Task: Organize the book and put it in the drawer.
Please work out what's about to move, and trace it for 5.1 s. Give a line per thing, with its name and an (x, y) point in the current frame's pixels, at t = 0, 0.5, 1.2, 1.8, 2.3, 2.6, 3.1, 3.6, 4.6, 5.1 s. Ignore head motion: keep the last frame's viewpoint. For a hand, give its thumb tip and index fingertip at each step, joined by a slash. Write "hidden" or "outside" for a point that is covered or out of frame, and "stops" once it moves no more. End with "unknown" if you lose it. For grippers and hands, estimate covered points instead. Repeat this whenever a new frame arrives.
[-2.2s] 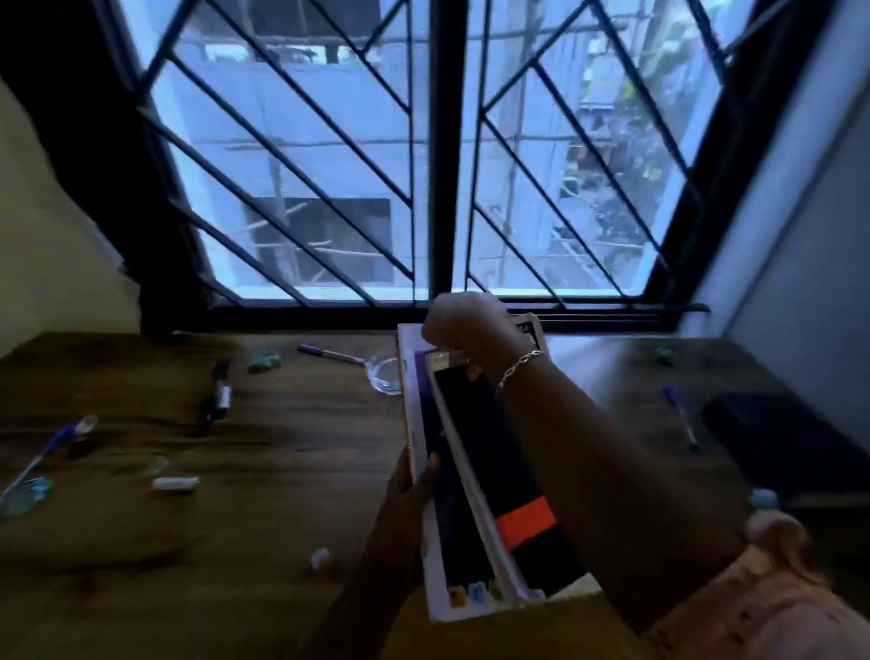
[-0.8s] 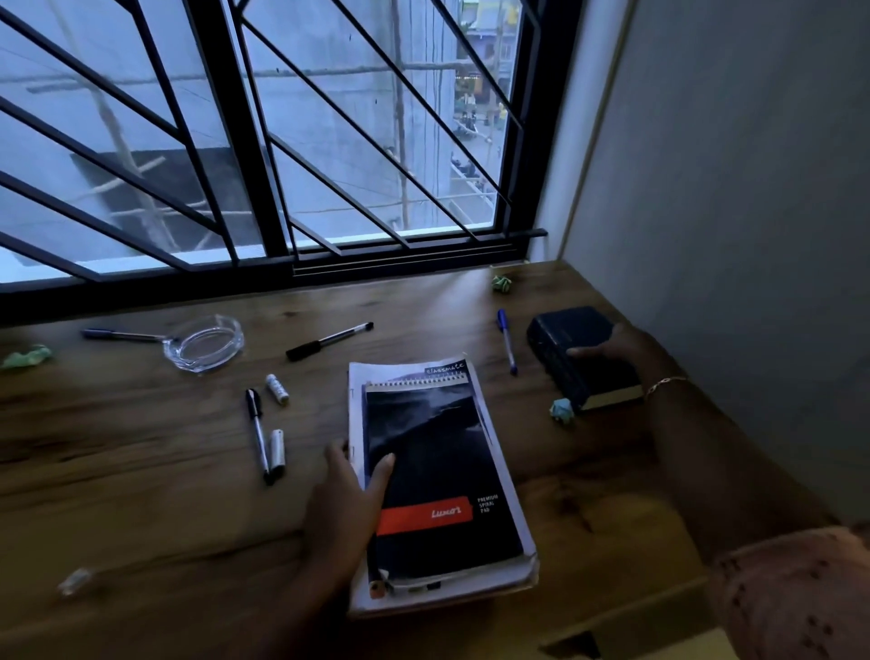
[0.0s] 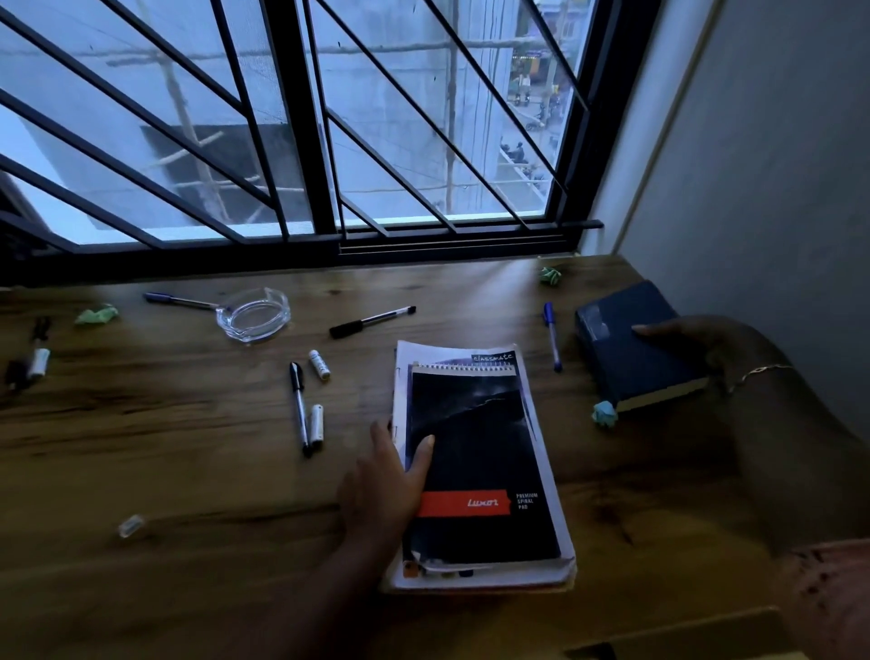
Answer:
stack of notebooks with black spiral pad: (476, 465) (477, 485) stops
thick dark hardcover book: (639, 346) (516, 395) (476, 437) stops
wooden desk drawer: hidden hidden (555, 651) (555, 651) (555, 651) (542, 634) (536, 631) outside outside hidden
left hand: (428, 429)/(385, 413) (405, 432)/(390, 434) (396, 471)/(385, 453) outside outside outside outside/(368, 658) outside outside outside
right hand: (630, 327)/(652, 336) (528, 368)/(521, 382) (488, 428)/(518, 400) outside/(491, 627) outside outside (528, 648)/(523, 634) outside outside outside

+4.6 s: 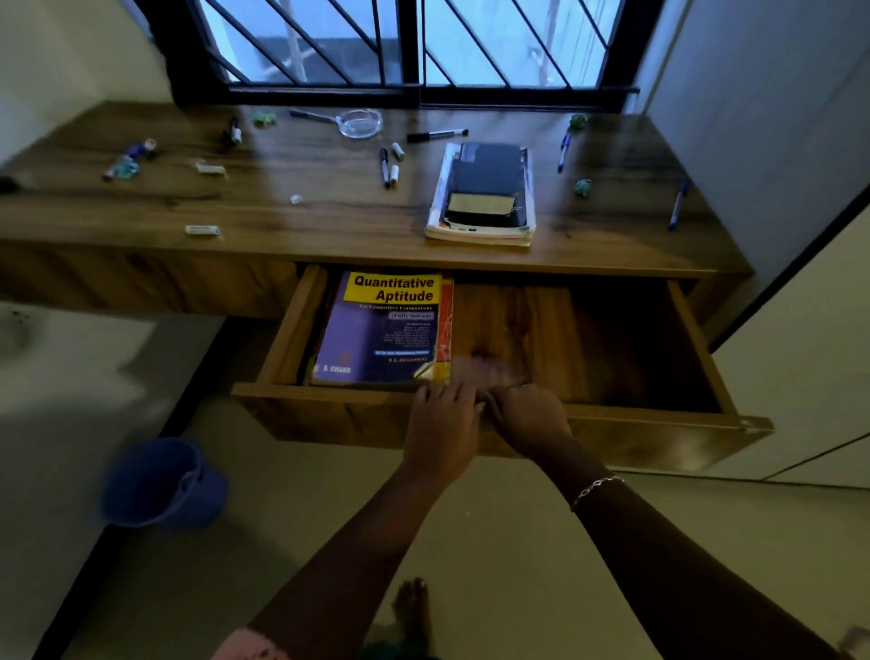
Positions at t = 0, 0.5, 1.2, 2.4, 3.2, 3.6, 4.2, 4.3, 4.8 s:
stack of notebooks with black spiral pad: (483, 195) (483, 195) (483, 195) (484, 199) (501, 262) (535, 324) (546, 419) (549, 421) (560, 425)
thick dark hardcover book: (485, 180) (485, 180) (485, 180) (487, 180) (505, 238) (548, 306) (562, 408) (564, 409) (574, 415)
wooden desk drawer: (500, 415) (509, 481) (504, 490) (500, 497) stops
left hand: (477, 407)/(470, 401) (493, 461)/(476, 477) (491, 400)/(475, 416) (434, 236)/(435, 235) (431, 258)/(456, 290) (433, 303)/(441, 305) (449, 414)/(448, 403) (453, 418)/(451, 405) (466, 408)/(460, 405)
right hand: (480, 388)/(485, 397) (484, 455)/(492, 460) (479, 430)/(475, 425) (515, 231)/(525, 239) (550, 290)/(550, 284) (613, 336)/(600, 317) (607, 428)/(611, 419) (606, 432)/(613, 424) (639, 421)/(642, 427)

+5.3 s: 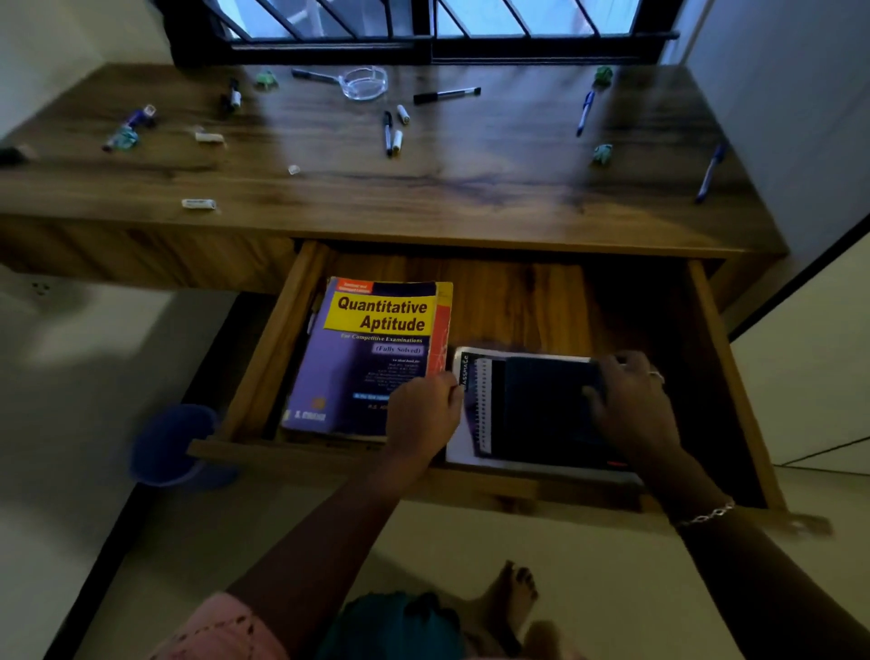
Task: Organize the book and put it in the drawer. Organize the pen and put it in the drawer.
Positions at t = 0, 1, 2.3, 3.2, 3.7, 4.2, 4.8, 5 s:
stack of notebooks with black spiral pad: (544, 415) (541, 395) hidden hidden hidden hidden hidden hidden
thick dark hardcover book: (564, 408) (562, 384) hidden hidden hidden hidden hidden hidden
wooden desk drawer: (496, 490) (491, 450) (504, 286) (514, 267) (531, 256) stops
blue-capped pen: (710, 173) (710, 173) (710, 173) (710, 173) (710, 173) (716, 150) (590, 99) (574, 103)
blue-capped pen: (585, 112) (585, 112) (585, 112) (585, 112) (585, 112) (585, 112) (585, 112) (576, 96)
left hand: (460, 376)/(453, 377) (460, 430)/(444, 382) (476, 262)/(457, 227) (480, 254)/(460, 231) (546, 165)/(532, 158) (554, 130)/(551, 117) (505, 101)/(494, 112) (486, 92)/(476, 105)
right hand: (587, 387)/(599, 359) (450, 431)/(478, 378) (470, 266)/(487, 229) (473, 254)/(482, 227) (640, 142)/(658, 142) (717, 164)/(732, 172) (565, 108)/(596, 116) (564, 112)/(581, 120)

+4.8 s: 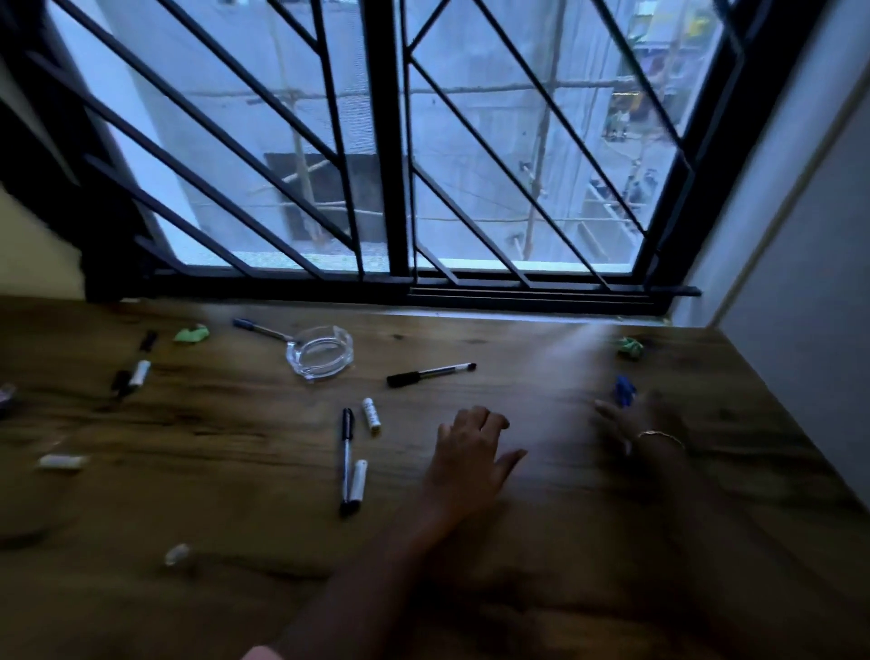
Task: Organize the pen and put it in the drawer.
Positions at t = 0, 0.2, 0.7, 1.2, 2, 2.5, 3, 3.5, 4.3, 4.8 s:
blue-capped pen: (629, 397) (606, 394) (423, 363) (450, 355) (480, 420) (531, 517) (537, 552) (543, 589) stops
blue-capped pen: (624, 406) (608, 387) (423, 357) (452, 349) (493, 426) (534, 537) (542, 571) (550, 607) stops
black-capped pen: (431, 373) (431, 373) (434, 372) (442, 358) (469, 427) (567, 523) (557, 536) (546, 548) stops
black-capped pen: (347, 461) (347, 461) (344, 439) (342, 416) (459, 423) (486, 467) (519, 520) (552, 573) stops
left hand: (526, 447)/(504, 436) (495, 430)/(477, 422) (363, 405)/(345, 404) (343, 402)/(331, 399) (456, 416)/(455, 398) (481, 469)/(485, 458) (539, 569)/(523, 499) outside/(500, 594) outside outside
right hand: (595, 402)/(636, 409) (593, 403)/(614, 408) (442, 364)/(439, 358) (455, 365)/(451, 354) (462, 439)/(452, 417) (520, 560)/(516, 513) (502, 588)/(539, 522) outside/(544, 641) outside outside

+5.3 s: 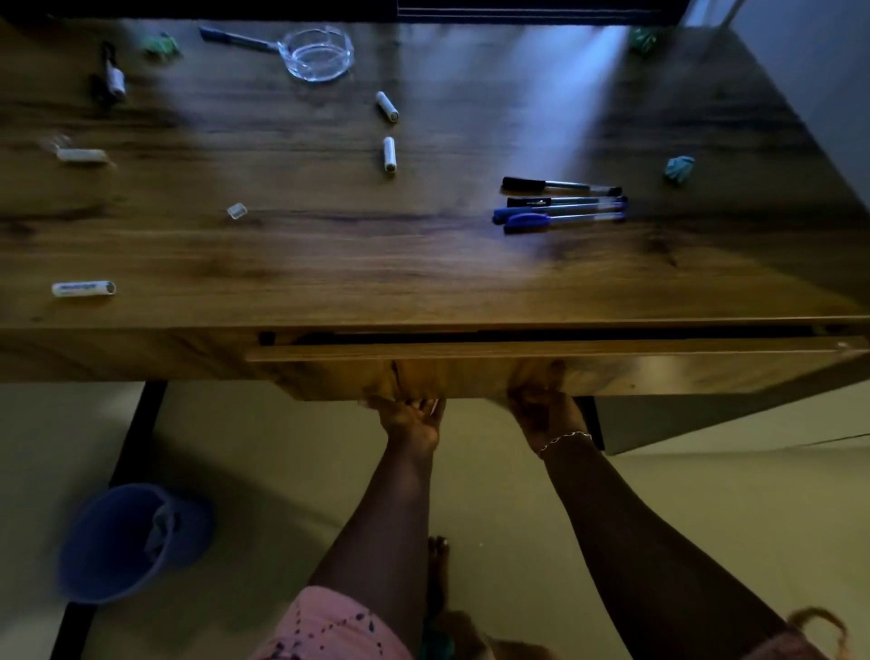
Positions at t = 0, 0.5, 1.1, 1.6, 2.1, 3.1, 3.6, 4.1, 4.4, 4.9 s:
wooden desk drawer: (551, 370) (573, 475) (605, 659) outside outside (549, 424) stops
blue-capped pen: (557, 210) (557, 210) (557, 210) (557, 210) (557, 210) (557, 210) (550, 214) (551, 188) (580, 203) (609, 197)
blue-capped pen: (564, 220) (564, 220) (564, 220) (564, 220) (564, 220) (564, 220) (552, 225) (550, 201) (589, 207) (615, 197)
black-capped pen: (561, 186) (561, 186) (561, 186) (561, 186) (561, 186) (561, 186) (557, 187) (562, 187) (571, 200) (581, 284)
black-capped pen: (565, 201) (565, 201) (565, 201) (565, 201) (565, 201) (565, 201) (556, 201) (559, 192) (563, 207) (573, 290)
left hand: (368, 393)/(406, 380) (372, 506)/(404, 485) outside/(415, 642) outside outside (511, 285)/(487, 227) (495, 285)/(470, 231) (514, 229)/(483, 195) (659, 71)/(616, 77) (645, 198)/(655, 179)
right hand: (530, 393)/(531, 382) (573, 499)/(579, 488) outside outside outside (586, 259)/(579, 198) (562, 220)/(558, 170) (567, 228)/(564, 199) (559, 233)/(545, 216) (566, 257)/(553, 233)

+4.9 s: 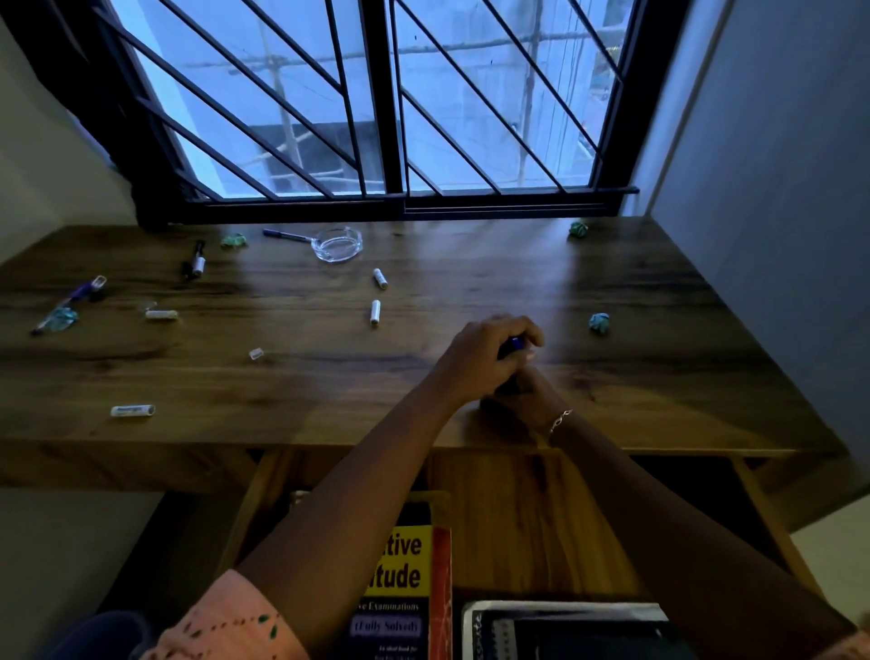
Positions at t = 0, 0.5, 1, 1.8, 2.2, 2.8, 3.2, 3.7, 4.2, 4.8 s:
wooden desk drawer: (517, 565) (517, 565) (517, 565) (517, 565) (517, 565) (517, 565) (517, 565) outside outside (527, 522)
blue-capped pen: (511, 350) (512, 486) (498, 499) (477, 492) (497, 507) (490, 525) (490, 525) (490, 525) hidden hidden
blue-capped pen: (519, 348) (522, 486) (505, 500) (499, 495) (507, 507) (502, 529) (502, 529) (502, 529) hidden hidden
black-capped pen: (495, 415) (503, 487) (485, 495) hidden hidden (475, 525) (475, 525) (475, 525) hidden hidden
black-capped pen: (488, 420) (494, 490) (475, 491) hidden hidden (465, 529) (465, 529) (465, 529) hidden hidden
left hand: (529, 352)/(537, 339) (528, 444)/(524, 436) (466, 523)/(505, 485) (485, 533)/(509, 491) (467, 523)/(495, 461) (431, 566)/(434, 503) outside/(448, 632) outside outside/(454, 623) (431, 523)/(420, 454)
right hand: (491, 392)/(479, 374) (491, 523)/(475, 512) (487, 542)/(477, 536) (512, 545)/(514, 549) (528, 519)/(528, 518) (521, 596)/(526, 564) outside outside outside (424, 537)/(450, 458)

